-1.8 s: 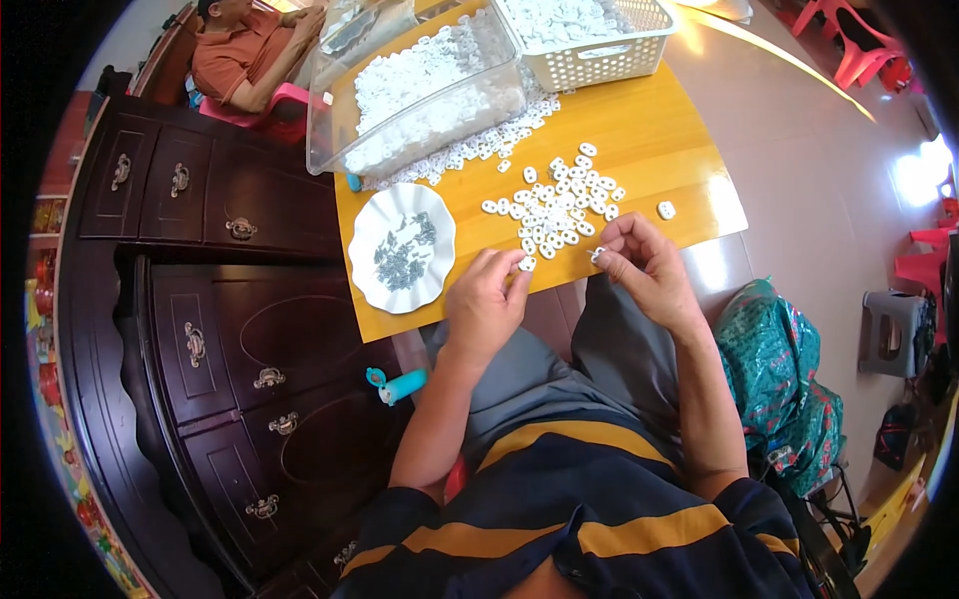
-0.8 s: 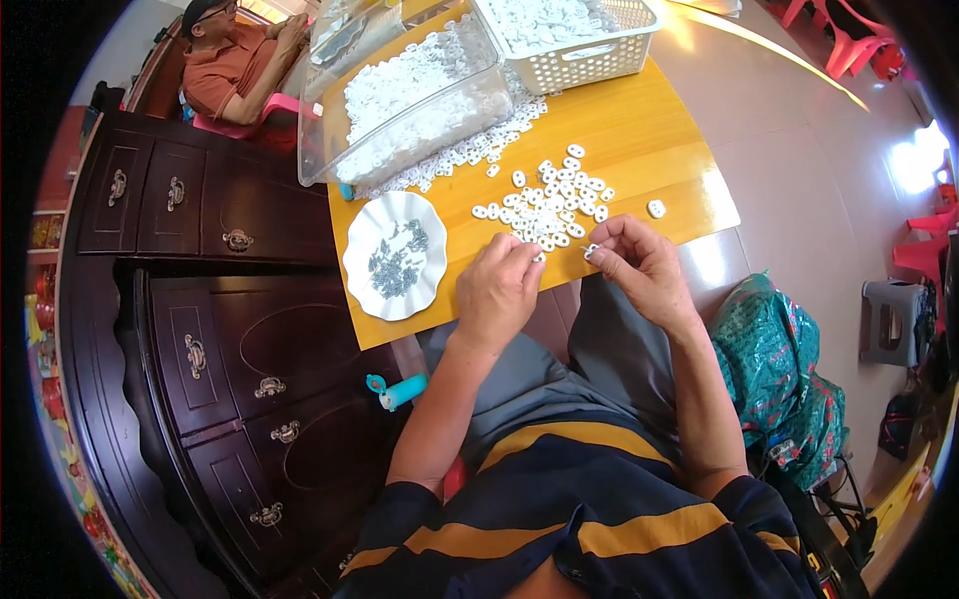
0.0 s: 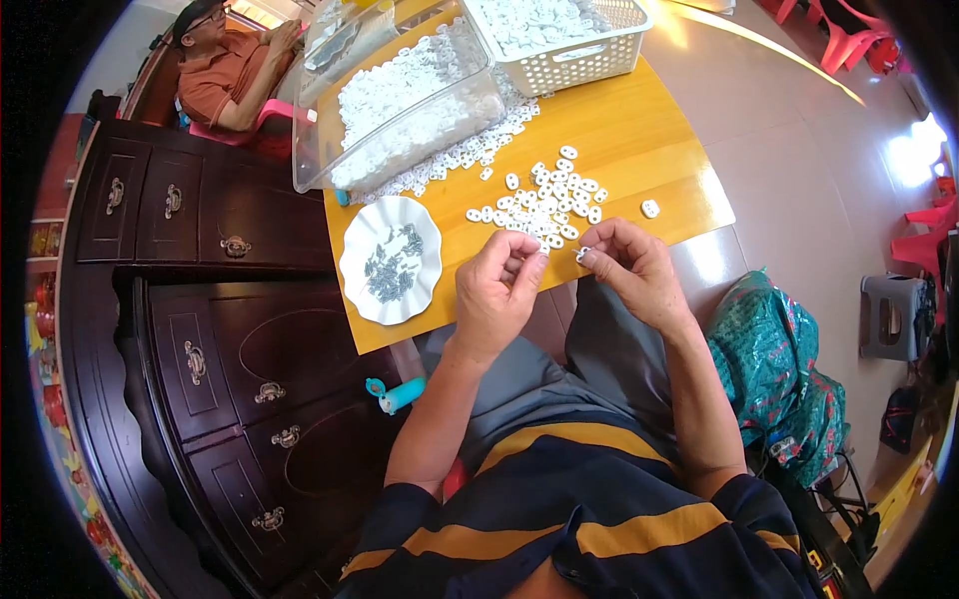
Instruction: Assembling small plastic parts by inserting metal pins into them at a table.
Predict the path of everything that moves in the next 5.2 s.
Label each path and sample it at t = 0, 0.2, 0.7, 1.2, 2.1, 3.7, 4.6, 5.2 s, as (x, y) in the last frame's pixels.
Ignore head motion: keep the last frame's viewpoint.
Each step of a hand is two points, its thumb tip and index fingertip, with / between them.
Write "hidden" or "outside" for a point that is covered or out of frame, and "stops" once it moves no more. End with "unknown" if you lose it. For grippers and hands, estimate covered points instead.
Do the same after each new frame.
small white plastic insert: (583, 255) (581, 246) (613, 218) (596, 227) (566, 258) stops
white oval plastic housing: (544, 249) (576, 271) (627, 299) (611, 292) (545, 247) (557, 249) stops
left hand: (539, 254)/(534, 252) (570, 273)/(565, 266) (625, 309)/(625, 287) (603, 295)/(606, 282) (539, 250)/(534, 230) (551, 259)/(552, 240) (552, 263)/(552, 244) (564, 268)/(560, 238)
right hand: (584, 258)/(584, 247) (583, 248)/(582, 238) (621, 221)/(613, 207) (605, 227)/(600, 215) (570, 258)/(570, 246) (570, 257)/(570, 245) (568, 260)/(567, 247) (575, 255)/(572, 242)

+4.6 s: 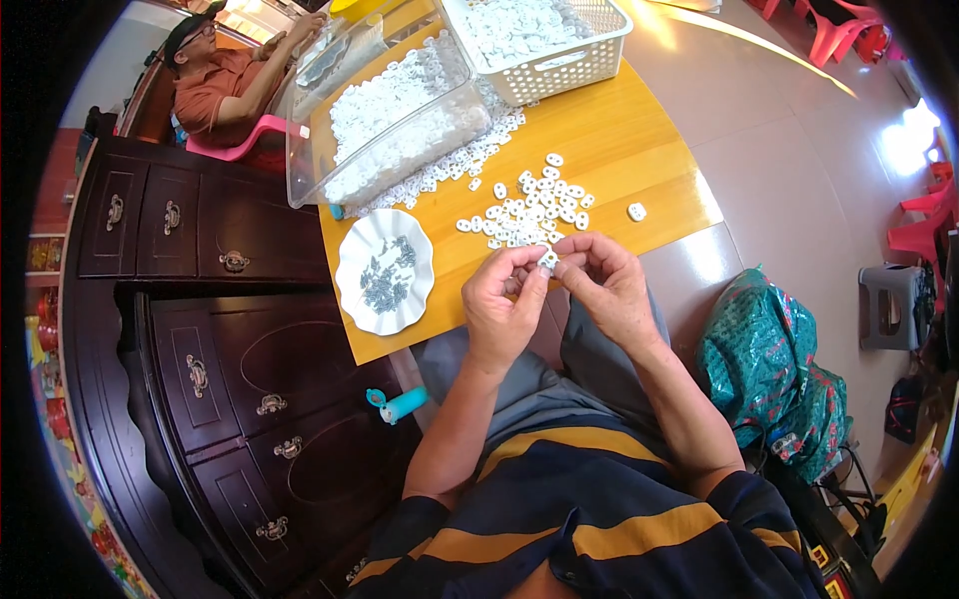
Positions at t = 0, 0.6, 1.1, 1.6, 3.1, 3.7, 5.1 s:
white oval plastic housing: (547, 259) (553, 256) (550, 257) (554, 252) (560, 260) (565, 261) (658, 200)
left hand: (543, 270)/(541, 252) (555, 275)/(549, 245) (554, 272)/(549, 243) (555, 268)/(552, 240) (563, 272)/(559, 249) (570, 269)/(565, 249) (510, 188)/(507, 188)
right hand: (558, 266)/(557, 254) (564, 261)/(561, 249) (564, 261)/(556, 252) (569, 254)/(561, 251) (573, 253)/(565, 261) (580, 253)/(571, 258) (666, 197)/(672, 201)

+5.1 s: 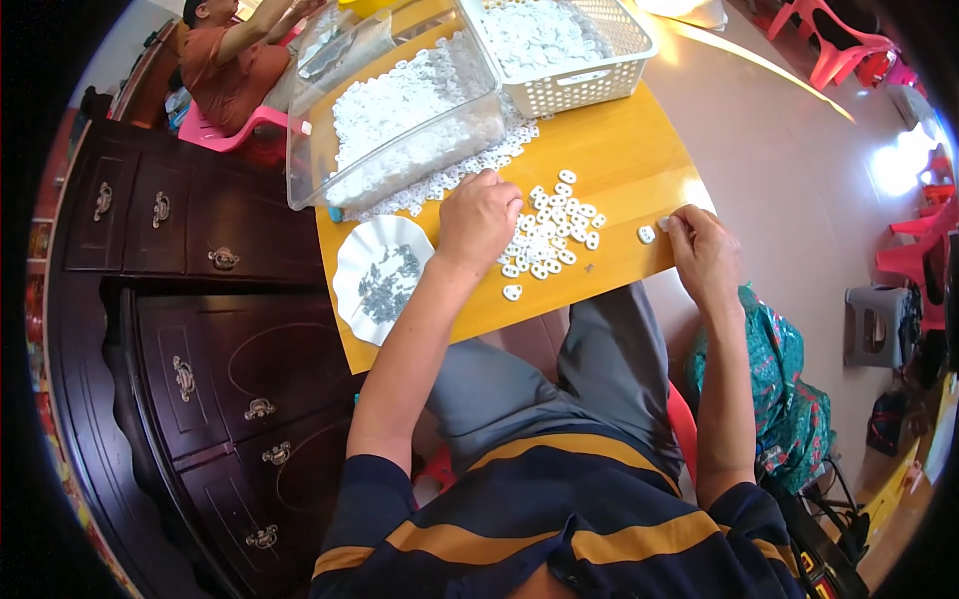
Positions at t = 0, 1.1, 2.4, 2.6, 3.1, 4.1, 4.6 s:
small white plastic insert: hidden hidden (564, 305) (554, 309) (554, 315) (555, 325) (550, 316)
left hand: (518, 201)/(514, 201) (508, 289)/(510, 280) (548, 306)/(543, 290) (540, 305)/(536, 288) (534, 303)/(529, 288) (546, 311)/(547, 294) (542, 303)/(537, 305)
right hand: (674, 221)/(677, 224) (603, 223)/(602, 218) (569, 308)/(563, 294) (561, 309)/(558, 294) (550, 310)/(549, 301) (556, 309)/(555, 316) (552, 302)/(548, 304)

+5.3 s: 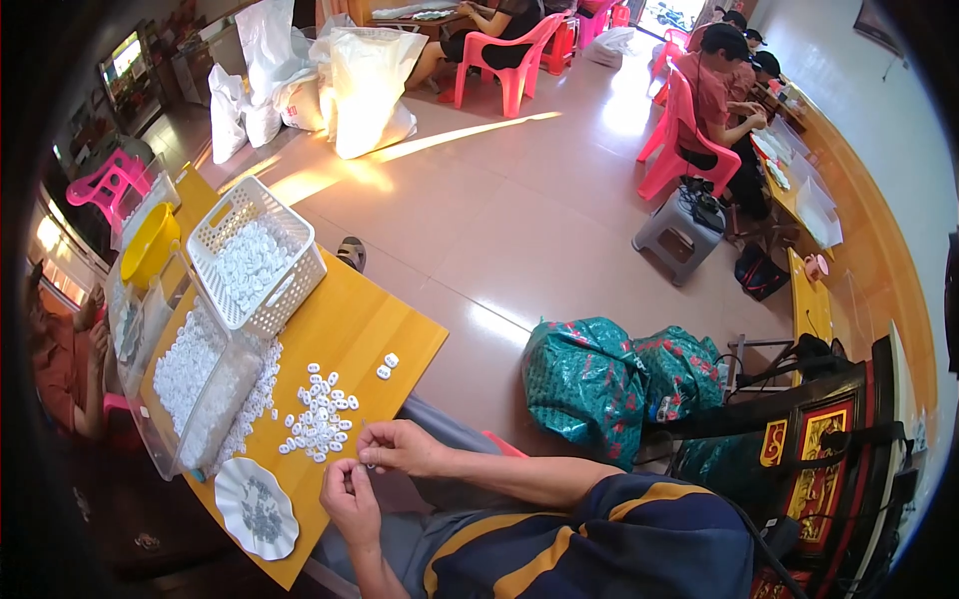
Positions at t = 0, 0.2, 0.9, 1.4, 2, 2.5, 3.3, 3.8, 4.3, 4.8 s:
small white plastic insert: (370, 466) (369, 465) (363, 461) (361, 464) (378, 454) (376, 458) (376, 446) (377, 433) stops
white oval plastic housing: hidden hidden hidden hidden hidden hidden hidden hidden (346, 429) (364, 446)
left hand: (356, 465)/(357, 469) (354, 464)/(354, 468) (358, 467)/(356, 469) (359, 467)/(356, 471) (363, 462)/(362, 461) (364, 467)/(361, 467) (357, 459)/(351, 451) (351, 442)/(341, 429) (345, 438)/(342, 435) (367, 452)/(357, 438)
right hand: (361, 455)/(360, 453) (363, 458)/(359, 454) (370, 461)/(368, 455) (369, 462)/(367, 455) (382, 451)/(374, 449) (380, 457)/(373, 454) (379, 447)/(374, 441) (379, 432)/(375, 426) stops

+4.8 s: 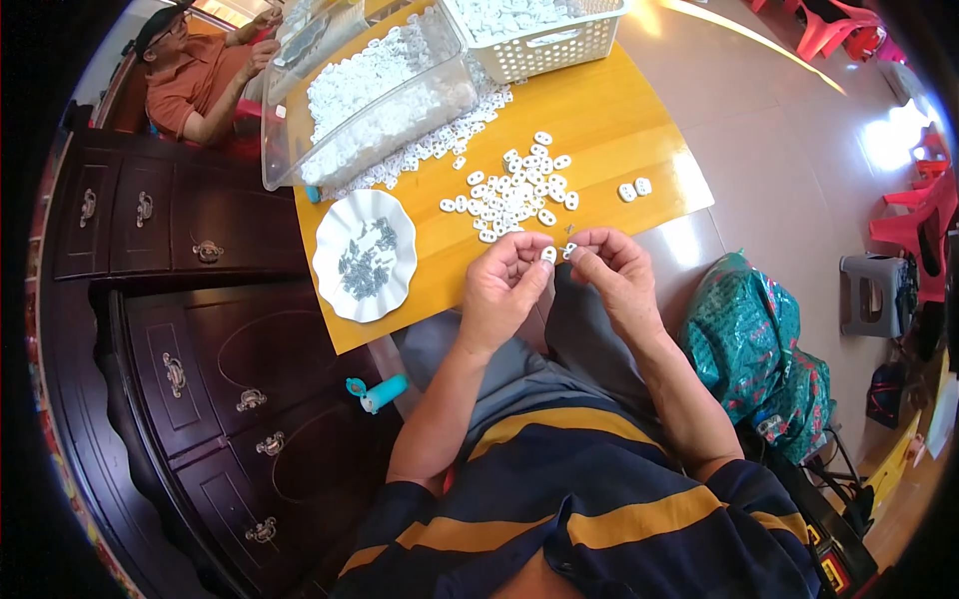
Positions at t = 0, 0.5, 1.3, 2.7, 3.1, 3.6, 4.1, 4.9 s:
small white plastic insert: (569, 250) (592, 234) (562, 255) (551, 262) hidden hidden hidden hidden
white oval plastic housing: (548, 255) (607, 302) (533, 266) (545, 266) (554, 257) (545, 260) (546, 262) (553, 261)
left hand: (547, 263)/(546, 241) (603, 307)/(611, 290) (526, 268)/(531, 252) (541, 268)/(540, 248) (552, 273)/(550, 238) (542, 269)/(548, 250) (540, 272)/(548, 252) (560, 275)/(556, 241)
right hand: (576, 251)/(572, 242) (597, 235)/(595, 224) (568, 257)/(565, 245) (555, 266)/(549, 265) (564, 256)/(556, 257) (558, 261)/(551, 259) (555, 263)/(549, 263) (565, 256)/(554, 259)

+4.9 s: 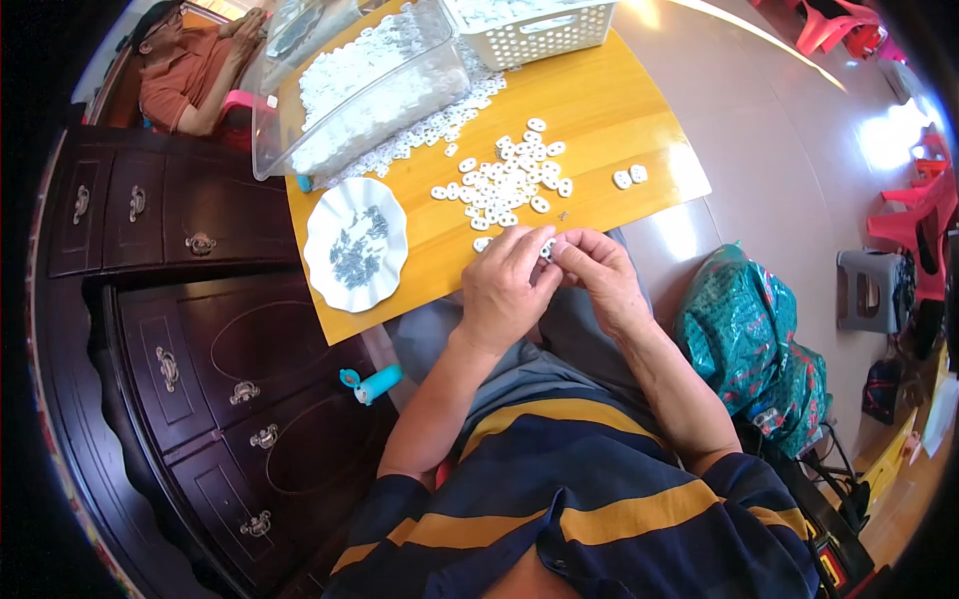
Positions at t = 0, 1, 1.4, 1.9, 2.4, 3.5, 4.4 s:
white oval plastic housing: (547, 249) (554, 251) (586, 225) (636, 192) stops
small metal pin: (563, 216) (563, 216) (563, 216) hidden hidden (559, 260) (536, 261)
left hand: (554, 263)/(550, 229) (560, 258)/(560, 236) (567, 259)/(562, 231) (571, 222)/(563, 221) (568, 238)/(560, 239) (552, 261)/(547, 261) (531, 263)/(525, 273)
right hand: (559, 244)/(548, 247) (568, 240)/(553, 255) (599, 217)/(584, 229) (646, 181)/(652, 192) (617, 205)/(619, 213) (568, 254)/(565, 267) (545, 273)/(553, 270)

